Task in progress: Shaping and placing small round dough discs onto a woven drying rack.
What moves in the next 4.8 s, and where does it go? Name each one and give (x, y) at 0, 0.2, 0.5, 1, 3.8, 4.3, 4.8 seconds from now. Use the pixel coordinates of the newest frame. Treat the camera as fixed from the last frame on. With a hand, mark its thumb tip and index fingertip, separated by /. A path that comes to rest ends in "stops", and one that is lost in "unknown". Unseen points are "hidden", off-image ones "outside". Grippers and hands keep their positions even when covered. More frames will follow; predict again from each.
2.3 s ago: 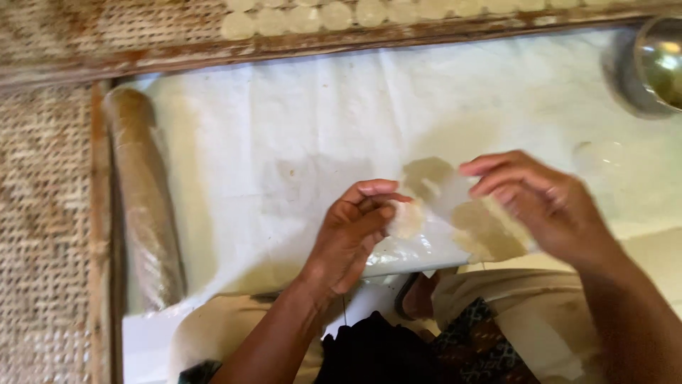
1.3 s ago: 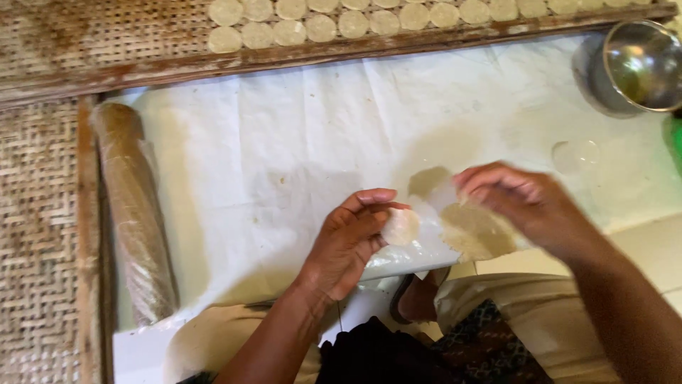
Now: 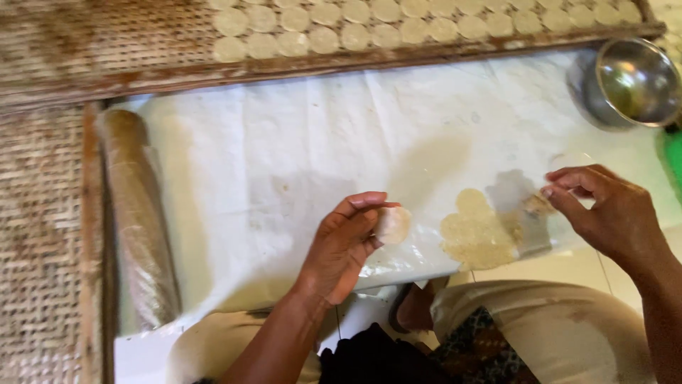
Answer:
round dough disc: (392, 224) (387, 222) (351, 209) (297, 157) hidden outside outside
left hand: (371, 215)/(377, 199) (350, 200)/(374, 195) (281, 199)/(325, 184) (188, 215)/(228, 182) unknown
right hand: (548, 193)/(560, 188) (483, 186)/(474, 175) (377, 188)/(362, 173) (303, 146)/(292, 133) unknown

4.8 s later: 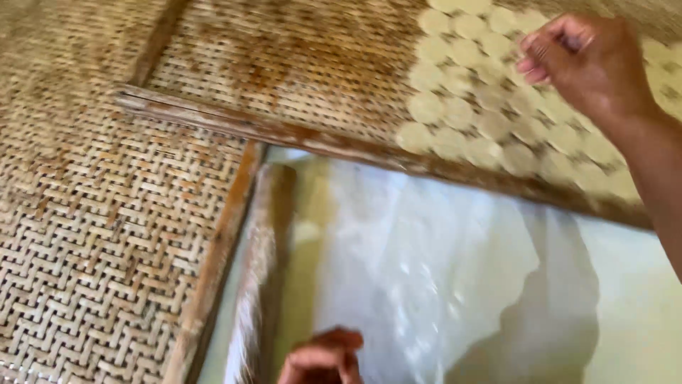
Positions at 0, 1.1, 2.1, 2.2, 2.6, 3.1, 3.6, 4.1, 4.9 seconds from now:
round dough disc: hidden outside outside outside outside outside outside outside (404, 216)
left hand: (361, 378)/(347, 366) outside/(537, 371) outside/(543, 378) outside/(542, 379) outside outside outside/(541, 379) outside outside
right hand: (539, 38)/(536, 47) outside outside outside outside outside outside outside (429, 181)/(419, 152)

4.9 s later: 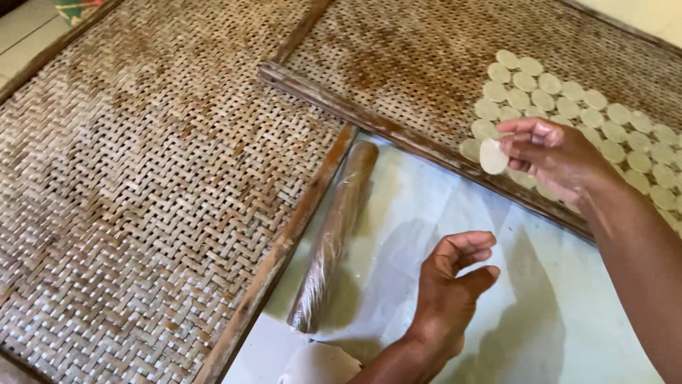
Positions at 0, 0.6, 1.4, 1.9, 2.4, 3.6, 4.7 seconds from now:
round dough disc: (492, 156) (417, 110) (445, 131) (445, 132) (446, 132) (427, 116) (427, 116)
left hand: (497, 275)/(489, 243) (492, 266)/(487, 238) (494, 267)/(488, 239) (492, 269)/(487, 241) (492, 269)/(488, 241) (496, 259)/(494, 232) (500, 275)/(502, 252)
right hand: (506, 146)/(500, 132) (432, 101)/(428, 97) (463, 128)/(459, 124) (462, 136)/(460, 132) (465, 139)/(460, 134) (647, 377)/(637, 367) (604, 383)/(593, 355)

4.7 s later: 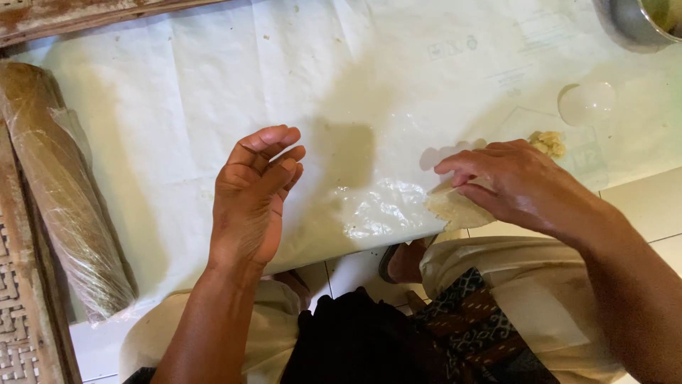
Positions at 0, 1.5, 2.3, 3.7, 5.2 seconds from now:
round dough disc: (445, 196) (343, 218) (35, 4) outside outside
left hand: (291, 166)/(281, 134) (332, 207)/(324, 154) (1, 232)/outside (55, 223)/(16, 185) (355, 270)/(365, 250)
right hand: (454, 190)/(439, 168) (391, 182)/(369, 143) outside outside (560, 203)/(558, 181)

